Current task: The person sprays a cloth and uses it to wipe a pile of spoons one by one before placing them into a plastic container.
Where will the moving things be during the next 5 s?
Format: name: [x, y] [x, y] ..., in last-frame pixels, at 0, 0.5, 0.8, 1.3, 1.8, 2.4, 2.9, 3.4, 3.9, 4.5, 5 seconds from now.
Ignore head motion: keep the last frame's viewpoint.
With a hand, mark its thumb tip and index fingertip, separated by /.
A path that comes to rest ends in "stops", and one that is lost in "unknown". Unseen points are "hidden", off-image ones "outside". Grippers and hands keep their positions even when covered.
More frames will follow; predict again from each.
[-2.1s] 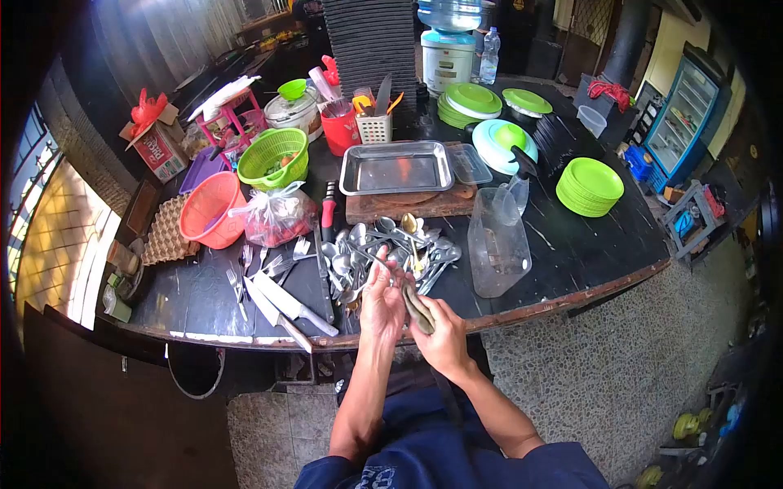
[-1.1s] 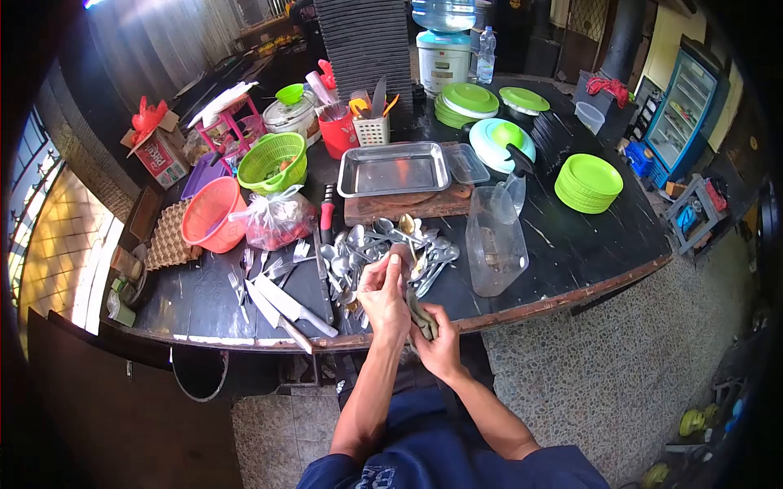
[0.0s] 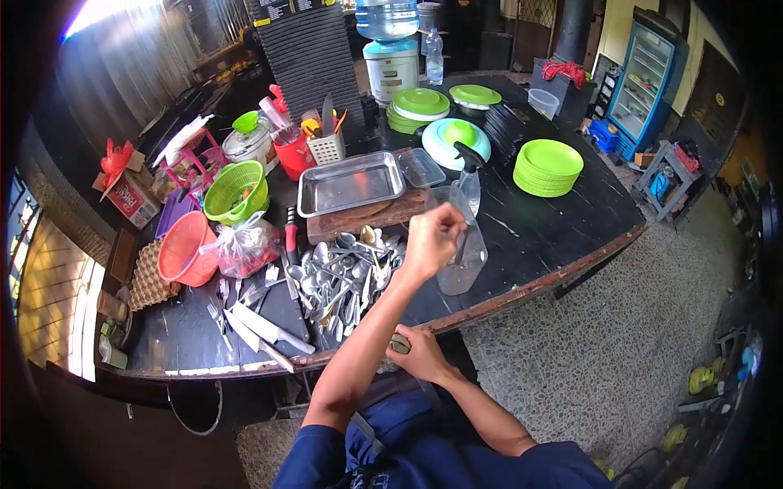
grey-green cloth: [399, 345] [396, 345] [405, 333] [415, 329] [420, 324] [378, 300] [385, 333] [390, 319] [387, 283] [376, 292] [395, 267]
metal spoon: hidden hidden hidden [387, 250] [365, 240] [390, 296] [369, 317] [349, 322] [378, 315] [372, 294] [375, 298]
left hand: [458, 228]/[460, 222] [461, 244]/[469, 231] [408, 269]/[399, 260] [401, 266]/[396, 260] [349, 232]/[344, 236] [372, 317]/[367, 308] [356, 281]/[361, 279] [338, 280]/[351, 275] [384, 303]/[381, 279] [369, 297]/[370, 283] [374, 300]/[373, 289]
right hand: [385, 349]/[389, 332] [384, 350]/[386, 333] [400, 342]/[403, 327] [408, 339]/[412, 323] [414, 331]/[418, 317] [379, 297]/[382, 300] [372, 331]/[373, 325] [391, 321]/[392, 310] [388, 291]/[375, 276] [378, 302]/[367, 289] [397, 265]/[396, 249]

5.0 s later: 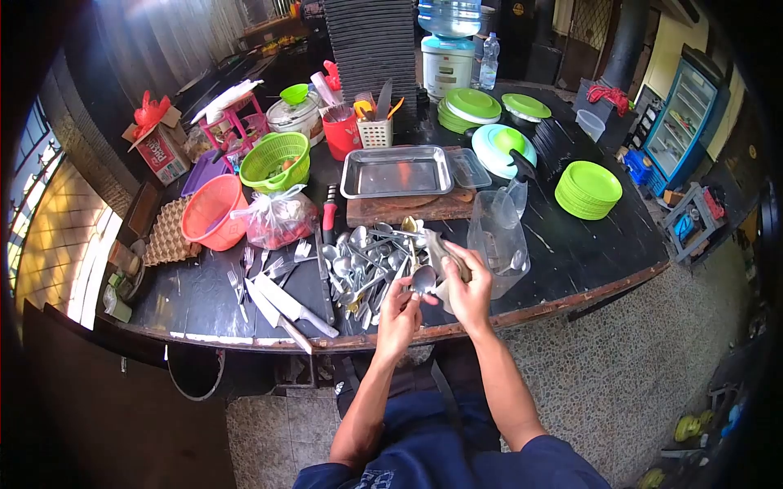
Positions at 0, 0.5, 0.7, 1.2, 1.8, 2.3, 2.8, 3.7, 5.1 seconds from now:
grey-green cloth: [445, 263] [430, 301] [431, 298] [417, 326] [423, 294] [455, 266] [436, 300] [424, 295] [416, 319]
metal spoon: [417, 291] [416, 292] [417, 291] [400, 291] [401, 296] [431, 295] [427, 292] [415, 323] [400, 299]
left hand: [416, 293]/[416, 281] [413, 291]/[399, 283] [413, 289]/[396, 281] [398, 279]/[400, 282] [397, 282]/[399, 271] [430, 293]/[437, 295] [422, 287]/[410, 289] [413, 290]/[421, 287] [393, 277]/[398, 278]
right hand: [447, 261]/[450, 245] [419, 289]/[422, 287] [421, 288]/[421, 290] [405, 327]/[410, 321] [421, 301]/[424, 280] [451, 265]/[459, 251] [427, 293]/[428, 306] [425, 301]/[428, 282] [404, 330]/[413, 326]

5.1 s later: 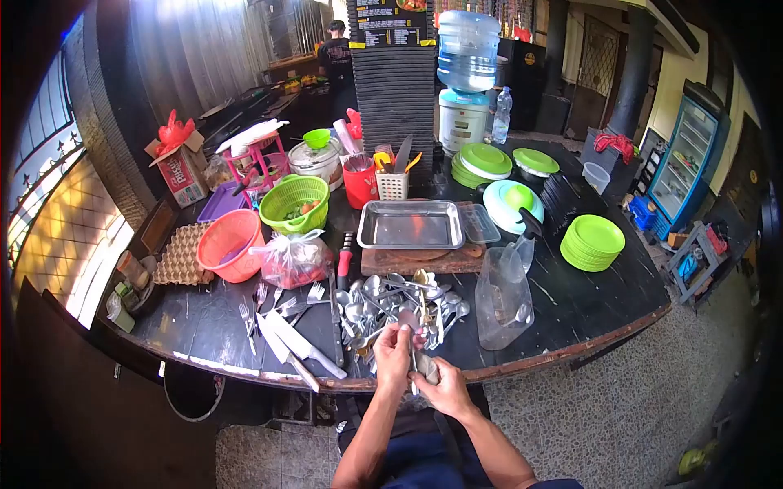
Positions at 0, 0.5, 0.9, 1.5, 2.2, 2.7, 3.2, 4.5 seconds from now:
grey-green cloth: [425, 366] [428, 343] [464, 314] [438, 327] [434, 335] [429, 367] [446, 385] [448, 390]
metal spoon: [411, 346] [413, 351] [424, 332] [416, 330] [424, 335] [421, 342] [416, 331] [515, 300]
left hand: [406, 326]/[410, 327] [408, 329]/[420, 336] [418, 330]/[427, 322] [416, 330]/[428, 325] [421, 336]/[416, 325] [413, 328]/[417, 321] [420, 329]/[420, 316] [521, 290]/[531, 291]
right hand: [413, 374]/[421, 371] [431, 348]/[435, 333] [460, 319]/[464, 301] [436, 339]/[438, 318] [428, 338]/[428, 336] [420, 370]/[426, 367] [446, 365]/[434, 363] [444, 397]/[447, 388]

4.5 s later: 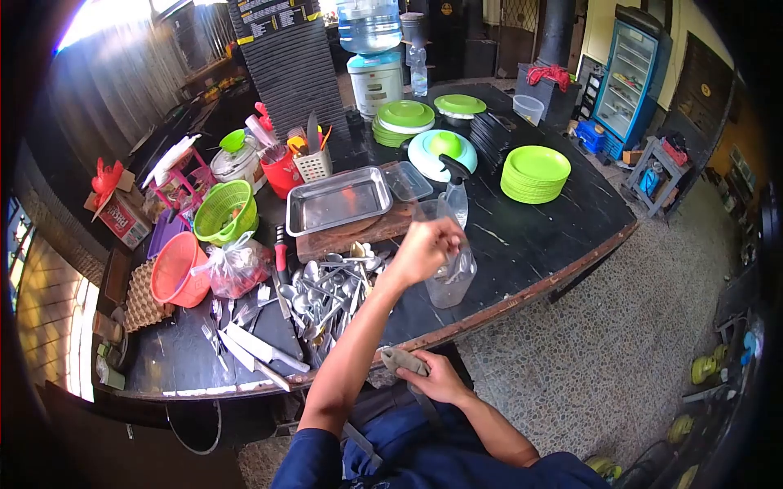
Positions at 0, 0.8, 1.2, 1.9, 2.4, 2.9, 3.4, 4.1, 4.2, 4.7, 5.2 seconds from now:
grey-green cloth: [404, 362] [399, 367] [404, 368] [415, 315] [382, 301] [379, 314] [366, 343] [361, 312] [363, 312] [376, 288] [370, 336]
metal spoon: hidden hidden [396, 266] [372, 306] [371, 323] [366, 322] [344, 318] [350, 346] [362, 334] [367, 326] [348, 313]
left hand: [449, 243]/[461, 241] [402, 263]/[400, 255] [401, 276]/[399, 269] [367, 299]/[371, 301] [370, 316]/[380, 326] [369, 321]/[369, 325] [334, 306]/[344, 298] [310, 309]/[346, 307] [330, 307]/[366, 298] [366, 314]/[368, 319] [341, 306]/[342, 291]
right hand: [399, 370]/[403, 360] [393, 375]/[397, 363] [397, 375]/[401, 365] [413, 316]/[415, 305] [383, 311]/[374, 295] [368, 315]/[372, 314] [361, 350]/[368, 342] [364, 324]/[367, 314] [361, 321]/[357, 307] [380, 286]/[380, 279] [360, 340]/[358, 334]

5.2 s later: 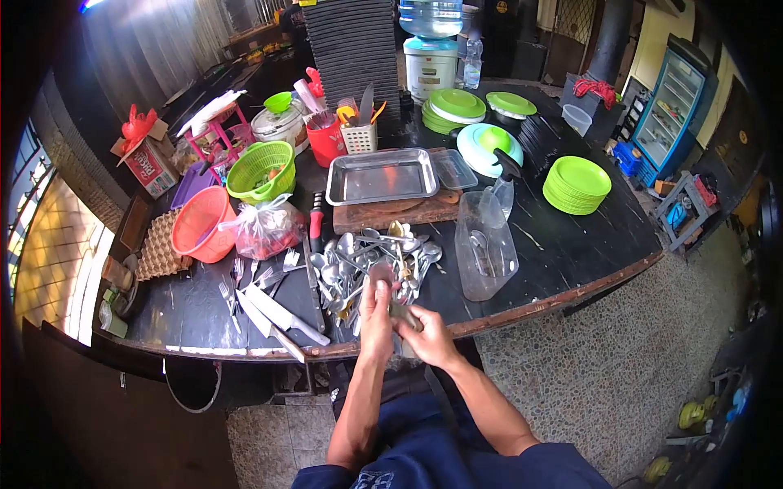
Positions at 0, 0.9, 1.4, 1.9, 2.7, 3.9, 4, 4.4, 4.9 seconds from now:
grey-green cloth: [405, 318] [412, 278] [413, 304] [406, 318] [427, 342] [422, 350] [424, 347] [448, 294] [406, 301]
metal spoon: [387, 291] [405, 312] [398, 301] [386, 299] [493, 185] [501, 263] [501, 262] [492, 252] [492, 252]
left hand: [381, 283]/[382, 268] [403, 293]/[410, 290] [397, 292]/[390, 280] [374, 279]/[379, 275] [500, 165]/[498, 163] [494, 264]/[511, 265] [496, 262]/[512, 260] [434, 264]/[427, 254] [405, 282]/[401, 270]
right hand: [395, 321]/[393, 314] [418, 284]/[415, 266] [404, 301]/[407, 288] [398, 323]/[405, 316] [423, 348]/[430, 336] [417, 354]/[422, 343] [420, 350]/[427, 339] [445, 298]/[458, 274] [498, 221]/[496, 217]

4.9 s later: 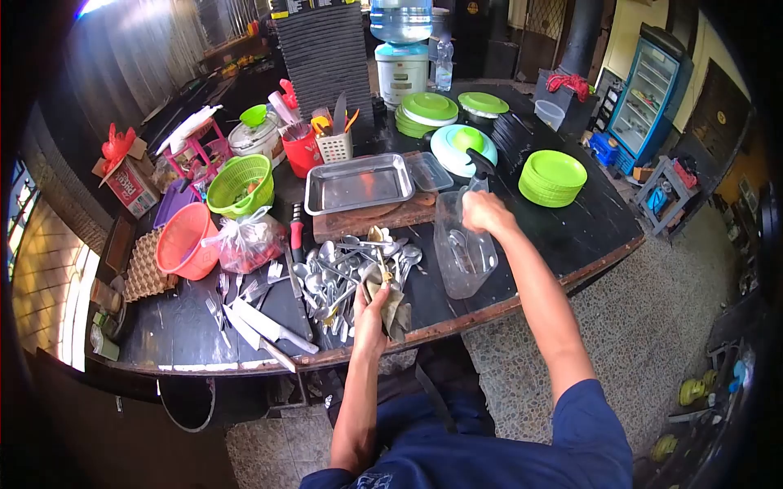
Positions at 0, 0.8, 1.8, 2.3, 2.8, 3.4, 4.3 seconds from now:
right hand: [474, 219]/[472, 215] [450, 227]/[450, 228] [467, 243]/[463, 235] [460, 208]/[459, 200] [463, 205]/[459, 200] [449, 210]/[446, 196] [386, 295]/[396, 270]

